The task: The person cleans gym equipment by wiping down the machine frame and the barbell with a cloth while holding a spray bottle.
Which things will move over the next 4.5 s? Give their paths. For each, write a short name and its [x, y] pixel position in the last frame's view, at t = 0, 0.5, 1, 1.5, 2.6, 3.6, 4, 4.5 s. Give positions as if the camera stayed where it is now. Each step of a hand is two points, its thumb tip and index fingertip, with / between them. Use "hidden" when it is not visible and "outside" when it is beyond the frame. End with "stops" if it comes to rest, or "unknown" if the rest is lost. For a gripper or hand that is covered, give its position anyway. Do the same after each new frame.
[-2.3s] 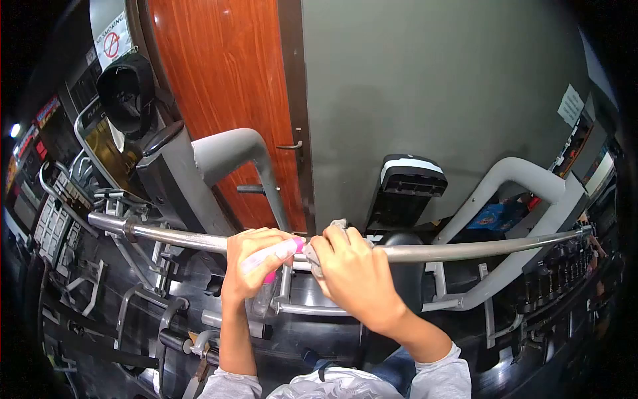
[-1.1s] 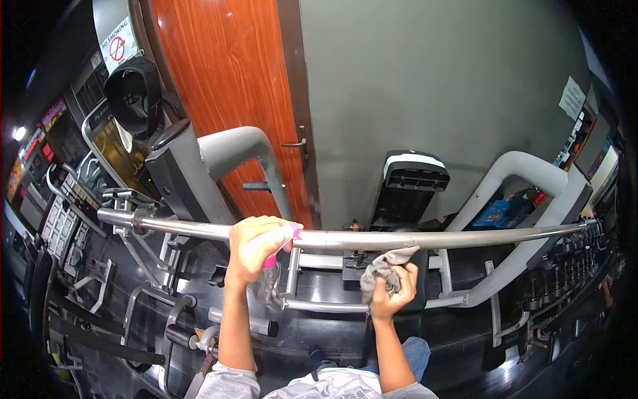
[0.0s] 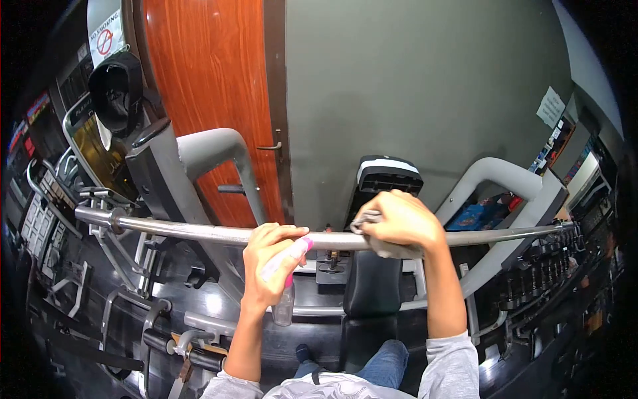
clear spray bottle with pink nozzle: [285, 289] [288, 282] [307, 290] [311, 290] [314, 296] [348, 294] [362, 291] [363, 286]
grey cleaning cloth: [383, 237] [391, 232] [341, 231] [391, 283] [406, 247] [405, 228] [440, 234] [403, 243]
left hand: [302, 254]/[302, 252] [316, 262]/[313, 250] [312, 256]/[306, 252] [308, 243]/[303, 233] [335, 258]/[330, 257] [378, 259]/[365, 265] [373, 253]/[366, 238] [367, 244]/[359, 227]
right hand: [368, 225]/[361, 217] [394, 238]/[387, 229] [348, 247]/[343, 234] [388, 291]/[384, 279] [400, 257]/[405, 233] [396, 226]/[382, 224] [442, 237]/[432, 230] [409, 246]/[400, 239]

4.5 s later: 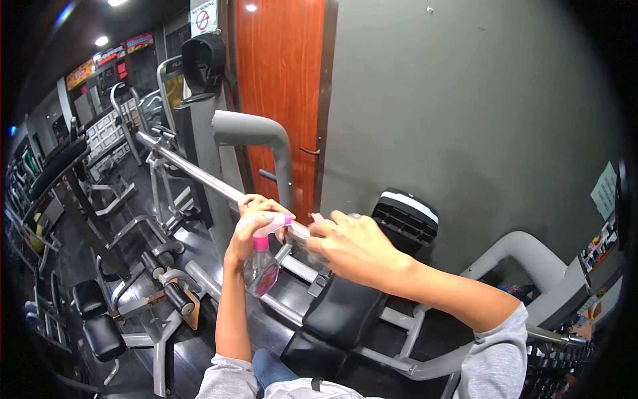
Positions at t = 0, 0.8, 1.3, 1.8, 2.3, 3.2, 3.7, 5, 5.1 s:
clear spray bottle with pink nozzle: [261, 257] [261, 259] [263, 261] [264, 260] [263, 260] [302, 285] [298, 286] [304, 291] [303, 291]
grey cleaning cloth: [319, 243] [306, 237] [359, 264] [396, 262] [379, 249] [394, 284] [358, 284] [384, 331] [402, 314]
left hand: [273, 218]/[292, 214] [272, 214]/[288, 215] [273, 215]/[289, 216] [271, 216]/[290, 220] [271, 220]/[292, 211] [325, 238]/[338, 242] [322, 247]/[341, 241] [329, 256]/[347, 238] [328, 256]/[344, 239]
right hand: [326, 251]/[318, 238] [313, 252]/[316, 245] [374, 269]/[359, 260] [374, 254]/[374, 246] [349, 245]/[350, 249] [400, 282]/[395, 275] [359, 284]/[360, 277] [376, 326]/[383, 308] [400, 319]/[400, 301]

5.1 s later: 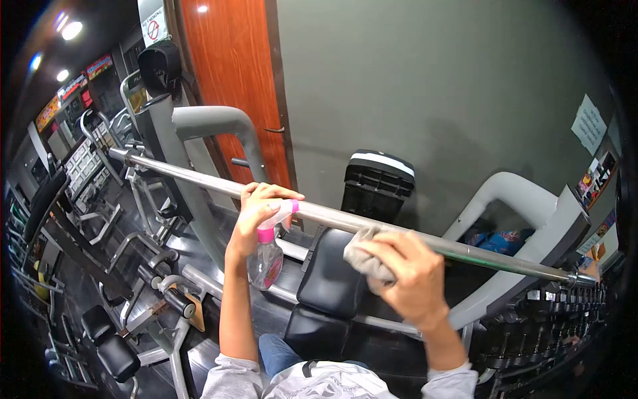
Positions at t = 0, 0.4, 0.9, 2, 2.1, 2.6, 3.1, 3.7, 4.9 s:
clear spray bottle with pink nozzle: [265, 251] [266, 250] [268, 247] [268, 243] [267, 244] [266, 245] [287, 257] [309, 263] [306, 264]
grey cleaning cloth: [369, 259] [339, 219] [388, 227] [354, 232] [377, 240] [320, 220] [406, 242] [422, 235] [380, 245]
left hand: [279, 210]/[300, 194] [278, 211]/[298, 196] [275, 209]/[296, 196] [272, 209]/[294, 192] [272, 209]/[296, 193] [270, 205]/[294, 193] [312, 214]/[316, 221] [330, 221]/[340, 216] [320, 216]/[338, 205]
right hand: [370, 266]/[362, 243] [333, 210]/[318, 197] [358, 210]/[348, 203] [358, 234]/[357, 230] [380, 243]/[379, 239] [327, 222]/[323, 215] [394, 226]/[387, 213] [414, 227]/[407, 221] [379, 253]/[377, 246]

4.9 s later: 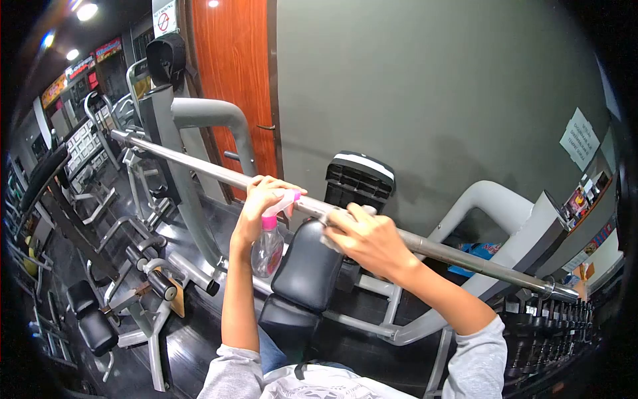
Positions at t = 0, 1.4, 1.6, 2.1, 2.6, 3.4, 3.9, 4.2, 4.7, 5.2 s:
clear spray bottle with pink nozzle: [267, 239] [270, 236] [273, 236] [276, 237] [318, 260] [346, 265] stops
grey cleaning cloth: [337, 229] [418, 236] [437, 242] [406, 238] [381, 236] [401, 240] [422, 238] [449, 237] [420, 246] [390, 228]
left hand: [281, 196]/[302, 191] [282, 201]/[301, 189] [287, 203]/[301, 190] [283, 200]/[301, 190] [344, 223]/[340, 235] [377, 243]/[367, 244] [372, 242]/[360, 250] stops
right hand: [335, 236]/[334, 230] [399, 224]/[403, 224] [420, 233]/[423, 231] [395, 234]/[380, 220] [392, 241]/[372, 228] [397, 216]/[385, 209] [417, 250]/[407, 230] [446, 242]/[437, 232] [424, 255]/[416, 232] [394, 244]/[395, 221]

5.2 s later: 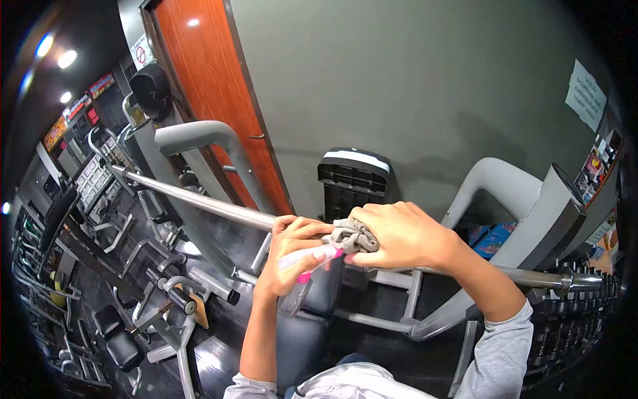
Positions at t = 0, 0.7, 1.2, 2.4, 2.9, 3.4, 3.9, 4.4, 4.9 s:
clear spray bottle with pink nozzle: [299, 285] [310, 292] [312, 289] [364, 313] [365, 317] [371, 319] [422, 332] stops
grey cleaning cloth: [353, 237] [433, 252] [392, 241] [410, 254] [452, 268] [495, 273] [463, 265] [458, 260] [490, 277]
left hand: [327, 259]/[325, 262] [333, 244]/[342, 229] [323, 236]/[338, 223] [391, 282]/[390, 276] [397, 287]/[398, 272] [399, 283]/[403, 243] [456, 296]/[442, 294] [448, 296]/[445, 279] [454, 299]/[445, 290]
right hand: [356, 256]/[361, 228] [437, 271]/[441, 238] [384, 250]/[395, 228] [407, 264]/[413, 234] [445, 279]/[440, 276] [484, 274]/[496, 252] [460, 252]/[470, 247] [454, 261]/[461, 239] [500, 276]/[496, 268]

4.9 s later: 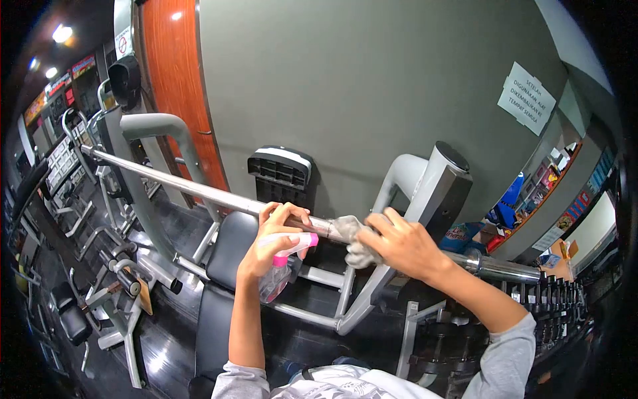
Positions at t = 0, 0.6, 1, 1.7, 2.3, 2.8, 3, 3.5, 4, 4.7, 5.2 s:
clear spray bottle with pink nozzle: [277, 271] [279, 269] [284, 269] [287, 272] [342, 217] [403, 182] [409, 190] [406, 224] [407, 232] [378, 220] [355, 227]
grey cleaning cloth: [357, 241] [397, 248] [351, 224] [373, 243] [485, 201] [474, 142] [454, 143] [458, 155] [463, 168] [440, 139] hidden
left hand: [299, 245]/[306, 246] [297, 239]/[302, 251] [299, 239]/[304, 249] [298, 240]/[305, 245] [376, 150]/[374, 185] [437, 132]/[432, 145] [433, 129]/[424, 154] [410, 158]/[407, 189] [399, 162]/[400, 188] [378, 143]/[387, 179] [369, 171]/[382, 197]
right hand: [372, 243]/[361, 232] [389, 247]/[409, 239] [341, 210]/[352, 214] [384, 255]/[381, 250] [481, 207]/[477, 178] [472, 137]/[466, 124] [454, 145]/[444, 135] [457, 157]/[447, 143] [463, 168]/[457, 155] [442, 135]/[433, 129] [429, 187]/[431, 176]

